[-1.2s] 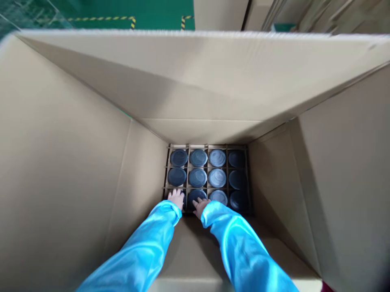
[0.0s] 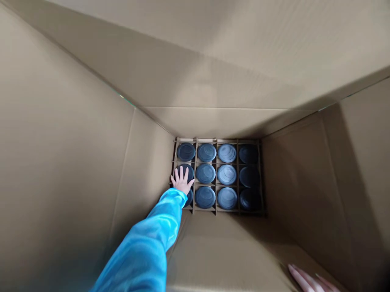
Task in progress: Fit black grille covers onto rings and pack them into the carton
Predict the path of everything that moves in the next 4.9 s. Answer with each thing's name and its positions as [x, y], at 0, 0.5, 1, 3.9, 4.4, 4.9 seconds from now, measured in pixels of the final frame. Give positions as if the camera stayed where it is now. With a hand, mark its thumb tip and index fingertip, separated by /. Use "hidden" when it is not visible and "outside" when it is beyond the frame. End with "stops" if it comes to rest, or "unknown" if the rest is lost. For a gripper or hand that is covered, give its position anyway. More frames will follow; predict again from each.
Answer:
left hand: [193, 179]/[187, 168] [199, 180]/[195, 169] [216, 190]/[213, 176] unknown

